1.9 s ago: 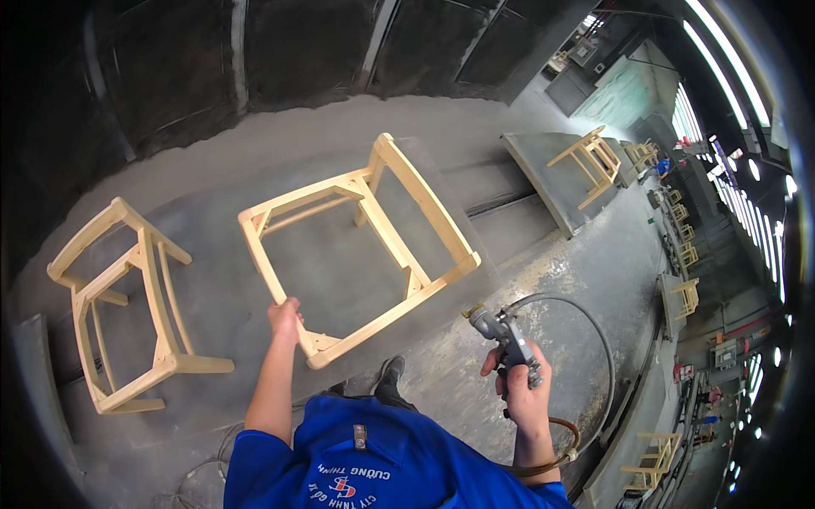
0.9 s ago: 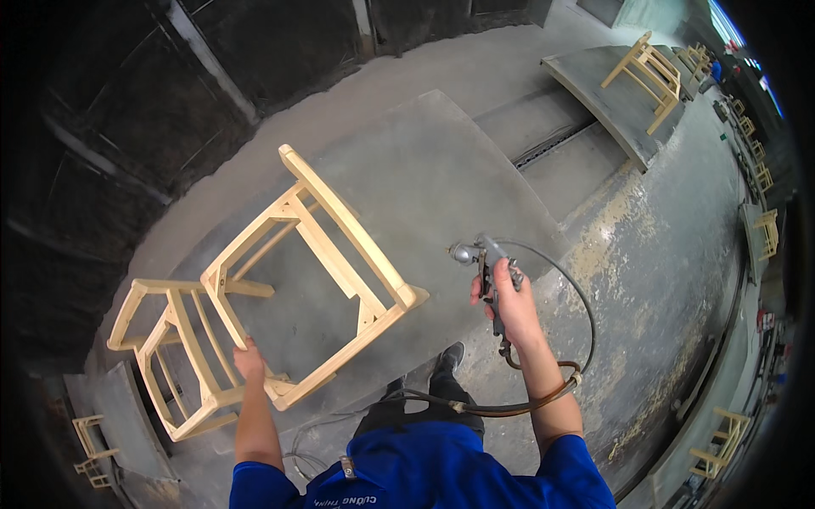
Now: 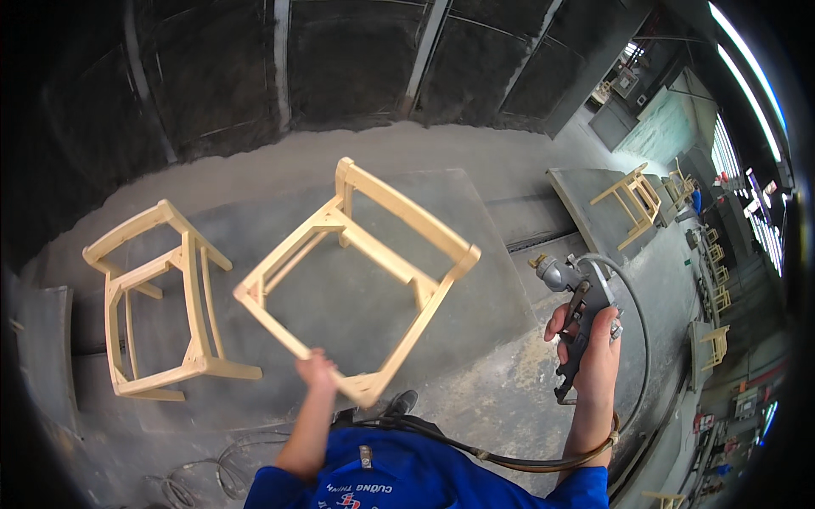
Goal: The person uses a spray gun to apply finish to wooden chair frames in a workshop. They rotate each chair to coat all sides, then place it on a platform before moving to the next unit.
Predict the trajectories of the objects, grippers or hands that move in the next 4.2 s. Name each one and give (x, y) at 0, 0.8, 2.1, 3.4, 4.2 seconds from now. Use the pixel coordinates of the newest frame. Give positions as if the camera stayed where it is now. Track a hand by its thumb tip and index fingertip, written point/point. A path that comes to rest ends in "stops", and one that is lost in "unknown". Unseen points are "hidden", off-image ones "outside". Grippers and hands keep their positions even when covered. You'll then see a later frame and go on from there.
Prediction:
metal spray gun with hose: (582, 303) (566, 347) (532, 470) (545, 460) (497, 490)
light wooden chair frame: (354, 280) (399, 292) (378, 244) (379, 250) (420, 255)
left hand: (317, 350)/(315, 352) (380, 383)/(365, 366) (319, 248)/(302, 215) (334, 343)/(320, 334) (381, 364)/(378, 358)
right hand: (616, 303)/(568, 307) (577, 352)/(551, 339) (547, 467)/(530, 460) (562, 474)/(538, 452) (515, 508)/(506, 474)

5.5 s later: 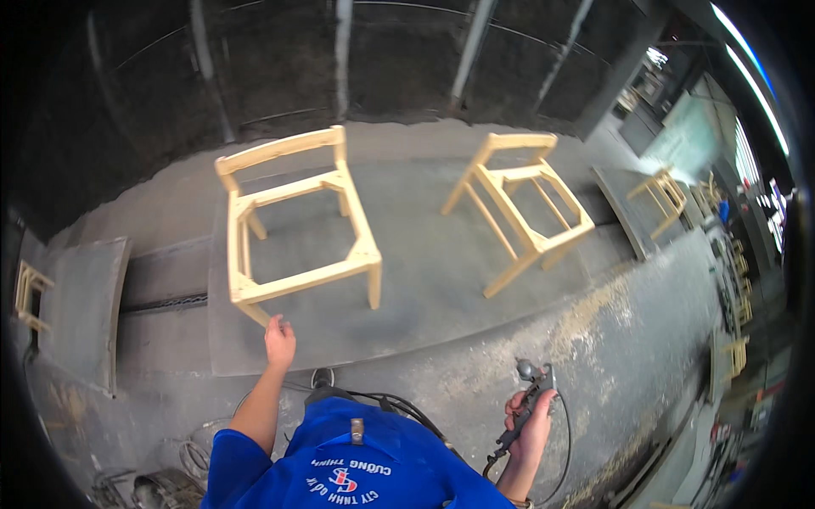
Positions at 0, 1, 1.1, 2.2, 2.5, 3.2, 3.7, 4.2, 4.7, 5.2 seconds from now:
metal spray gun with hose: (535, 392) (431, 339) (429, 338) (408, 400) (396, 403) (290, 361) (312, 373) (349, 294) (361, 236) (343, 234)
light wooden chair frame: (299, 229) (295, 210) (295, 208) (299, 205) (299, 205) (304, 202) (304, 208) (304, 229) (305, 238) (307, 239)
left hand: (288, 326)/(278, 319) (227, 237)/(225, 241) (226, 232)/(224, 237) (224, 209)/(226, 222) (229, 219)/(220, 218) (252, 278)/(247, 277) (255, 283)/(249, 280) (250, 318)/(246, 312) (255, 332)/(252, 328) (258, 333)/(255, 331)
right hand: (555, 389)/(538, 376) (441, 347)/(448, 317) (438, 347)/(446, 316) (425, 399)/(410, 394) (401, 402)/(397, 401) (281, 398)/(310, 342) (297, 405)/(331, 358) (341, 301)/(368, 277) (356, 230)/(372, 220) (336, 228)/(355, 227)

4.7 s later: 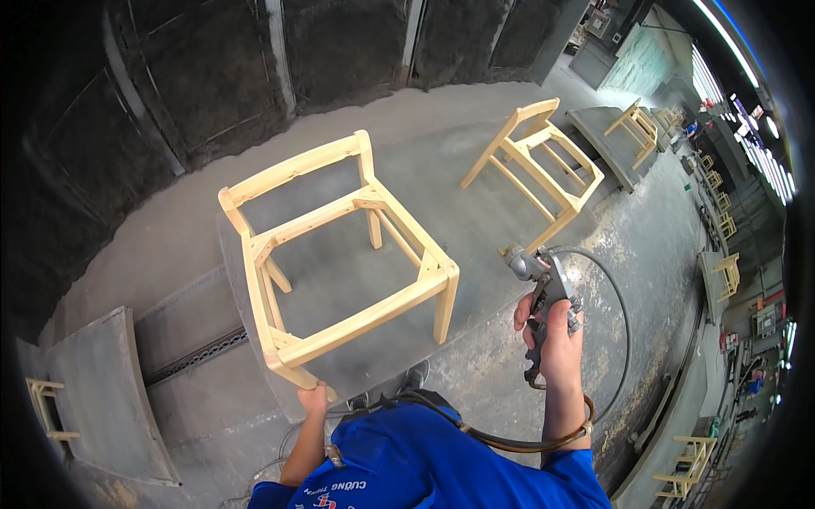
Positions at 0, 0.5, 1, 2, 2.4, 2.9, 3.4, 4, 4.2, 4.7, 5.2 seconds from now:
metal spray gun with hose: (546, 291) (519, 292) (384, 333) (436, 364) (375, 309) (383, 312) (416, 298) (434, 301) (439, 294) (455, 343) (469, 369)
light wooden chair frame: (336, 261) (334, 258) (334, 252) (336, 219) (343, 218) (355, 222) (381, 227) (396, 229) (402, 229) (406, 240) (412, 225)
left hand: (322, 382)/(315, 378) (324, 382)/(318, 380) (332, 378)/(322, 373) (302, 292)/(295, 294) (301, 292)/(293, 290) (314, 305)/(305, 303) (317, 310)/(313, 309) (322, 313)/(318, 311) (328, 315)/(325, 314) (356, 341)/(350, 336) (334, 327)/(328, 321)
right hand: (560, 293)/(535, 265) (530, 293)/(512, 275) (394, 378)/(389, 315) (438, 370)/(434, 356) (376, 313)/(369, 302) (383, 312)/(378, 309) (419, 300)/(413, 294) (445, 300)/(427, 302) (448, 296)/(430, 295) (459, 340)/(453, 339) (488, 373)/(462, 365)

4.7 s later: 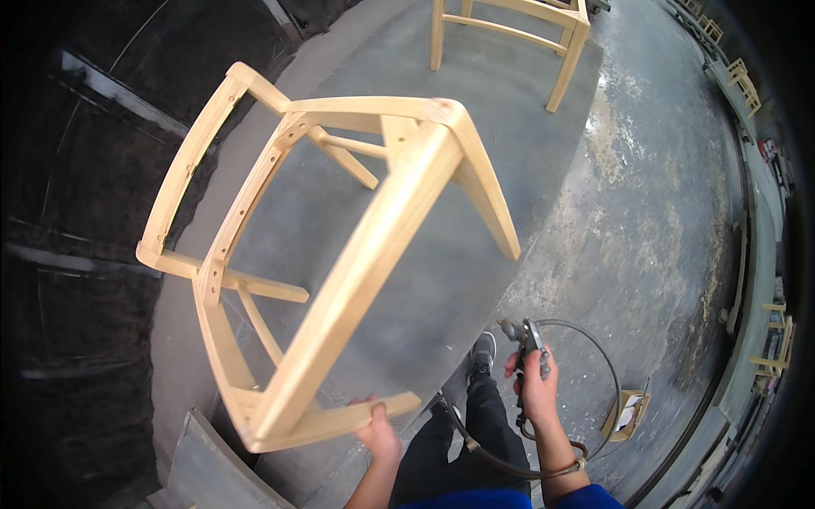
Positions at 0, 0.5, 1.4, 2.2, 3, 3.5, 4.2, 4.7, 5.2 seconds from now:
metal spray gun with hose: (527, 349) (568, 418) (594, 394) (589, 239) (683, 343) (650, 290) (620, 229) (690, 263) (678, 323)
light wooden chair frame: (325, 248) (354, 187) (354, 187) (354, 187) (356, 158) (394, 217) (461, 190) (427, 135) (401, 153)
left hand: (379, 403)/(367, 397) (358, 365)/(349, 357) (379, 457)/(378, 456) (440, 469)/(439, 469) (265, 226)/(270, 231) (354, 365)/(358, 362) (414, 326)/(426, 317) (351, 198)/(364, 199) (254, 310)/(217, 316)
right hand: (534, 346)/(522, 338) (605, 427)/(553, 400) (630, 394)/(574, 390) (597, 217)/(583, 254) (711, 359)/(671, 329) (670, 291)/(633, 287) (632, 225)/(603, 223) (722, 267)/(672, 253) (692, 315)/(665, 326)

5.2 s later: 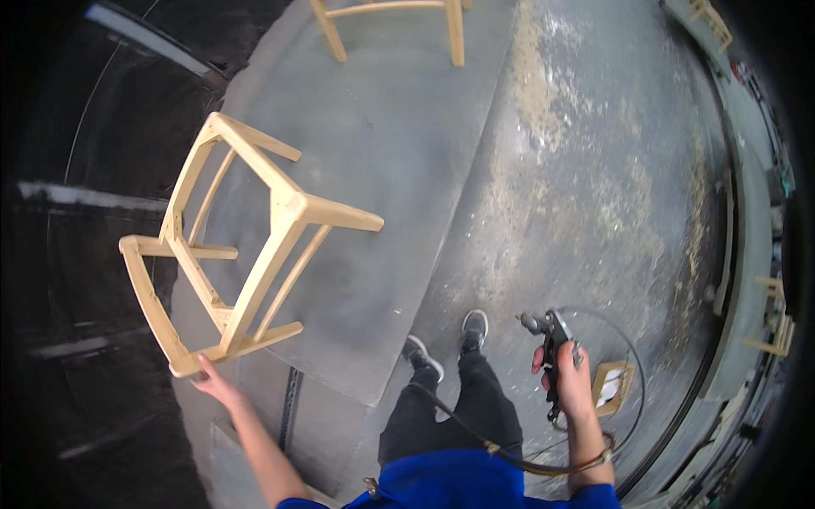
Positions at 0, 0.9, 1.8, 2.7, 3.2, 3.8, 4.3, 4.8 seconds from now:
metal spray gun with hose: (553, 341) outside (577, 463) outside outside outside outside outside
light wooden chair frame: (242, 248) (157, 329) (195, 302) (185, 323) (174, 331) (159, 374) (203, 301) (215, 325)
left hand: (202, 357)/(189, 361) (129, 311)/(107, 328) (114, 309)/(116, 308) (109, 314)/(119, 306) (106, 316)/(120, 305) (76, 330)/(88, 306) (122, 286)/(157, 276) (170, 328)/(180, 331)
right hand: (566, 336)/(542, 341) outside/(513, 495) (636, 480)/(552, 451) outside/(489, 492) unknown

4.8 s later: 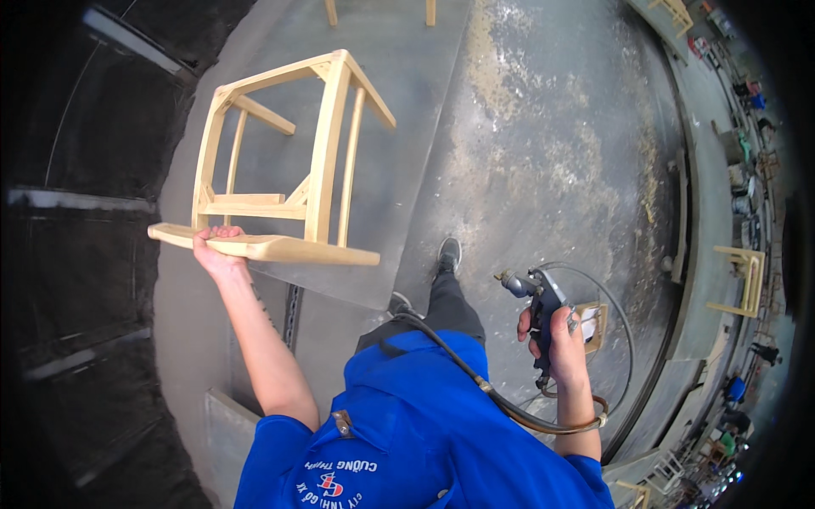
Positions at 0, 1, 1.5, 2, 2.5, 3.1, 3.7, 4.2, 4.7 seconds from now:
metal spray gun with hose: (541, 305) (522, 275) (641, 237) (634, 243) (670, 294) (620, 285) (479, 37) (464, 49) (409, 155)
light wooden chair frame: (283, 172) (297, 142) (339, 136) (280, 128) (237, 185) (225, 198) (219, 187) (225, 169) (227, 160)
left hand: (204, 226)/(213, 231) (230, 208)/(226, 188) (288, 117)/(264, 120) (207, 121)/(197, 134) (159, 224)/(159, 230) (143, 247)/(127, 253) (129, 234)/(114, 232) (133, 222)/(118, 220) (129, 162)/(115, 181)
right hand: (566, 308)/(526, 303) (528, 267)/(515, 283) (667, 269)/(619, 212) (665, 259)/(613, 224) (716, 323)/(652, 272) (660, 285)/(605, 276) (515, 29)/(462, 44) (480, 36)/(454, 55) (426, 135)/(408, 166)

